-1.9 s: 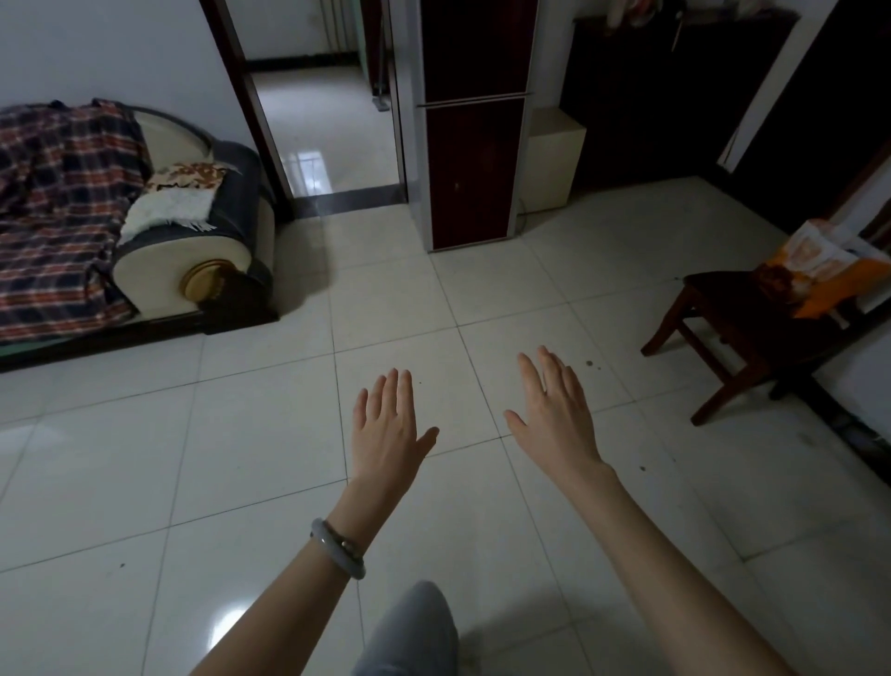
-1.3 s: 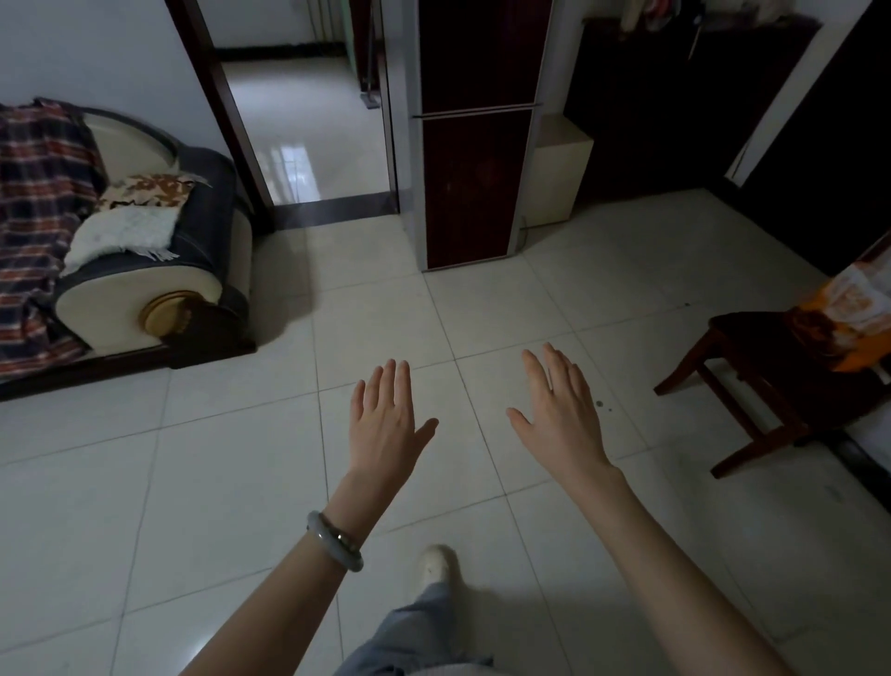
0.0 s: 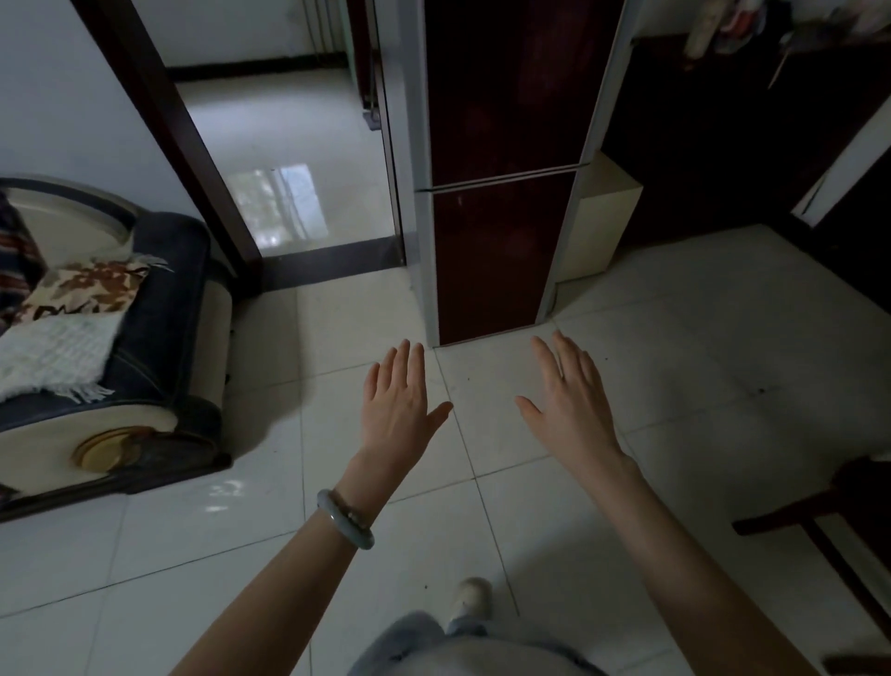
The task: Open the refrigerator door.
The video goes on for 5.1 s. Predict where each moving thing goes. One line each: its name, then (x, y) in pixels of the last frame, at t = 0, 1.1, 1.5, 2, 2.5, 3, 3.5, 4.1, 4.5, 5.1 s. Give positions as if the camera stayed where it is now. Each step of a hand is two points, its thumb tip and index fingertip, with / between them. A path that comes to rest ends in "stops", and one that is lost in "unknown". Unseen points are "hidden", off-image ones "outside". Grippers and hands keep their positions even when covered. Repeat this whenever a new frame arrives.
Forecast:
dark red upper refrigerator door: (515, 86) (515, 86) (515, 86) (515, 86) outside outside outside (672, 15) outside (747, 13)
left hand: (451, 395)/(414, 337) (444, 177)/(424, 140) (438, 141)/(417, 105) (416, 63)/(388, 39) (424, 49)/(405, 43) (446, 81)/(428, 51) (530, 133)/(507, 75) (665, 173)/(678, 116) (657, 188)/(670, 140) (660, 194)/(670, 185)
right hand: (521, 399)/(542, 338) (477, 182)/(488, 144) (466, 144)/(475, 106) (457, 74)/(465, 29) (458, 69)/(467, 22) (474, 83)/(486, 34) (548, 112)/(571, 46) (676, 157)/(720, 91) (718, 140)/(755, 79) (753, 175)/(785, 121)

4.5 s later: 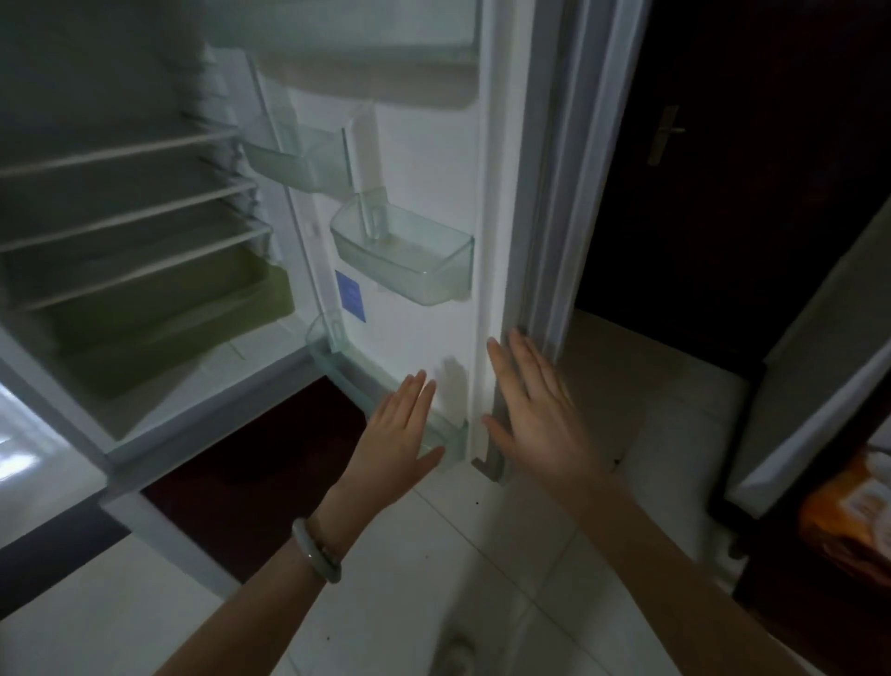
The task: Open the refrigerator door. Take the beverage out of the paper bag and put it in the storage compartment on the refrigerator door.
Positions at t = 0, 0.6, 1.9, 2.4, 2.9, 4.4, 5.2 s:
dark red upper refrigerator door: (425, 202) (449, 185) (432, 157) stops
left hand: (440, 455)/(428, 388) (448, 406)/(454, 382) (478, 381)/(486, 329) (574, 385)/(572, 346) (853, 465)/(844, 422) outside outside
right hand: (485, 410)/(493, 336) (535, 370)/(536, 307) (573, 326)/(591, 294) (663, 369)/(680, 345) outside outside outside

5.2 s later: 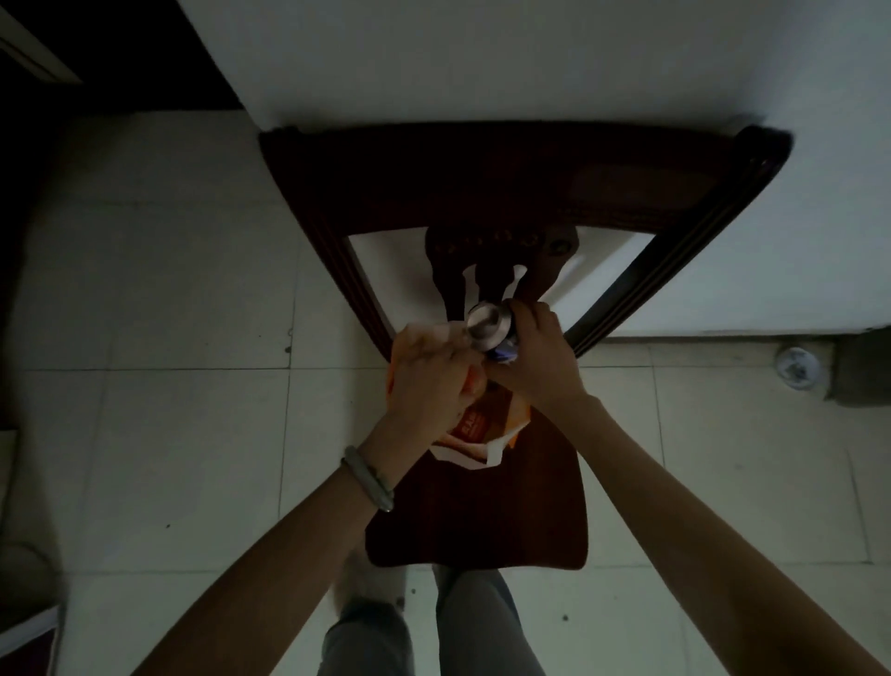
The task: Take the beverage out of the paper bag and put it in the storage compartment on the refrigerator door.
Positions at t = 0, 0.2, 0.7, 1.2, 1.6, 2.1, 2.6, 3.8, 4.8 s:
blue Pepsi can: (494, 332) (454, 332) outside outside hidden hidden hidden hidden hidden
red-capped water bottle with blue and red label: (466, 374) (415, 365) outside outside hidden outside outside outside outside
left hand: (474, 390)/(461, 369) (395, 395)/(385, 360) outside outside unknown
right hand: (483, 362)/(505, 308) (437, 368)/(467, 295) outside outside unknown

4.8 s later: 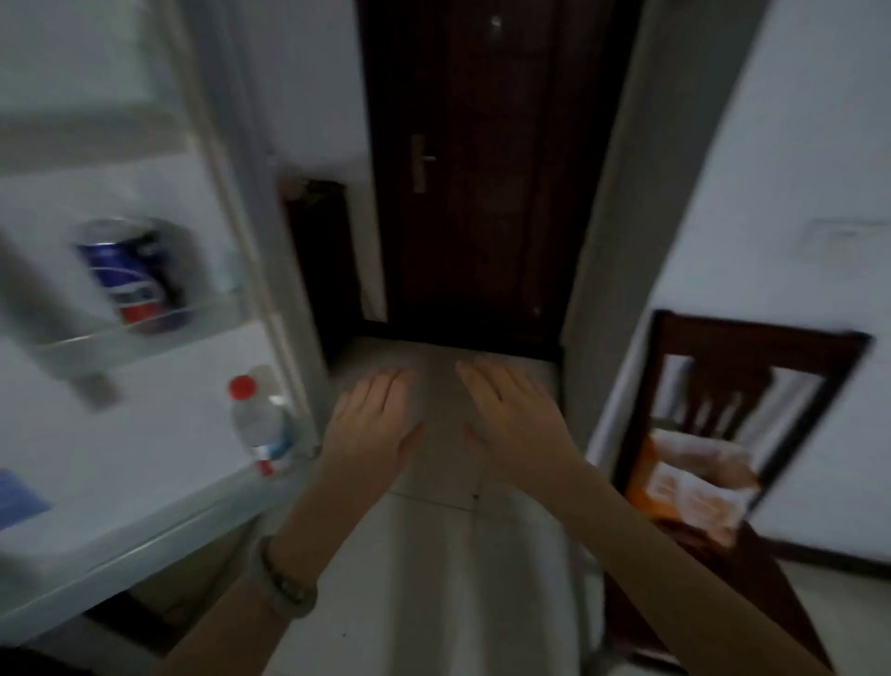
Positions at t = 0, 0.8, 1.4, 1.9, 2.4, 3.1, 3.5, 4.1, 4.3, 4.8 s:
red-capped water bottle with red and white label: hidden hidden hidden hidden (676, 494) (741, 407) (748, 392) (750, 402) (760, 400) (791, 378)
green-capped water bottle: hidden hidden (678, 479) (678, 479) (678, 479) (678, 479) (678, 479) (680, 475) (685, 468) (718, 443)
left hand: (424, 420)/(404, 373) (793, 498)/(773, 451) (711, 445)/(705, 427) (667, 470)/(658, 452) (675, 479)/(663, 456) (697, 457)/(684, 455) unknown
right hand: (467, 436)/(465, 377) outside (773, 451)/(766, 428) (681, 466)/(668, 455) (683, 512)/(671, 493) (741, 439)/(742, 422) (744, 418)/(745, 410) (750, 434)/(750, 416) (760, 433)/(762, 416) (782, 406)/(757, 391)

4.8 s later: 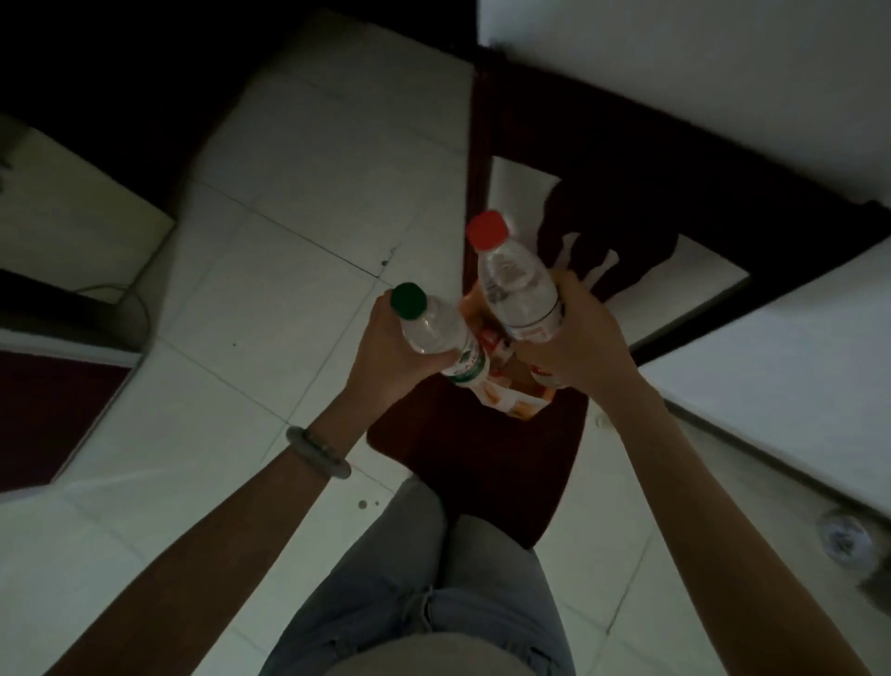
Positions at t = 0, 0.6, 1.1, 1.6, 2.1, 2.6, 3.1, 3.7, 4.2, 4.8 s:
red-capped water bottle with red and white label: (521, 297) outside outside outside outside outside outside outside outside hidden
green-capped water bottle: (441, 337) (24, 483) outside outside outside outside outside outside outside hidden
left hand: (465, 353)/(430, 308) outside outside outside outside outside outside outside outside (192, 536)/(204, 470)
right hand: (499, 334)/(529, 285) (34, 502)/outside outside outside outside outside outside outside outside (200, 605)/(239, 590)

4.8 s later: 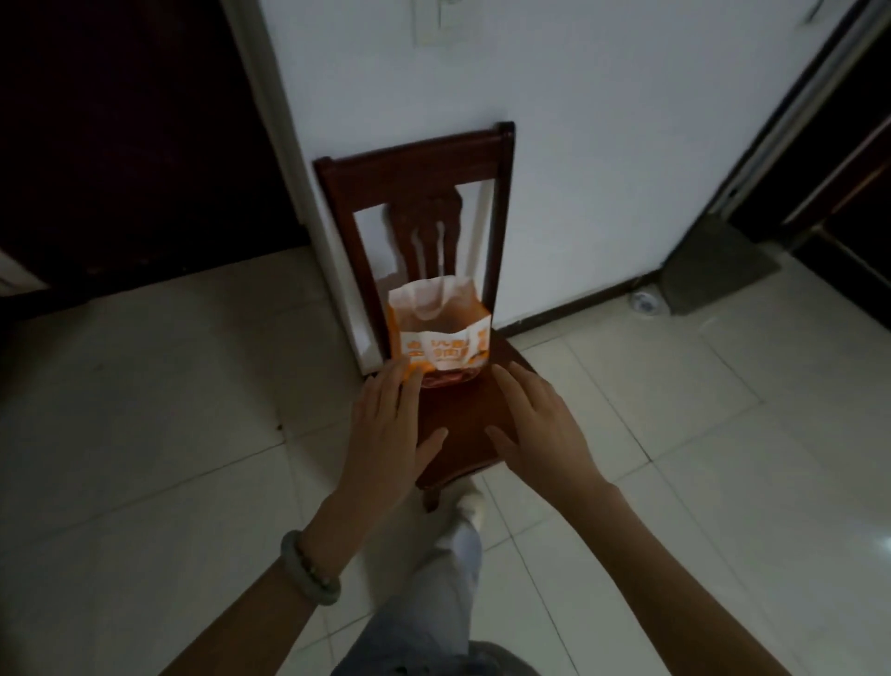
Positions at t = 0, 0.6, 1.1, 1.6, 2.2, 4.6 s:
red-capped water bottle with red and white label: hidden (434, 343) (434, 343) (438, 339) (436, 343) (368, 353)
clear bottle with orange and white label: hidden hidden (450, 359) (450, 359) (450, 359) (428, 325)
left hand: (443, 433)/(418, 370) (433, 297)/(415, 267) (421, 307)/(413, 286) (444, 339)/(439, 333) (439, 341)/(431, 334) (397, 355)/(360, 355)
right hand: (491, 436)/(499, 370) (484, 280)/(480, 243) (453, 288)/(445, 270) (449, 289)/(441, 284) (464, 289)/(456, 275) (438, 304)/(426, 290)

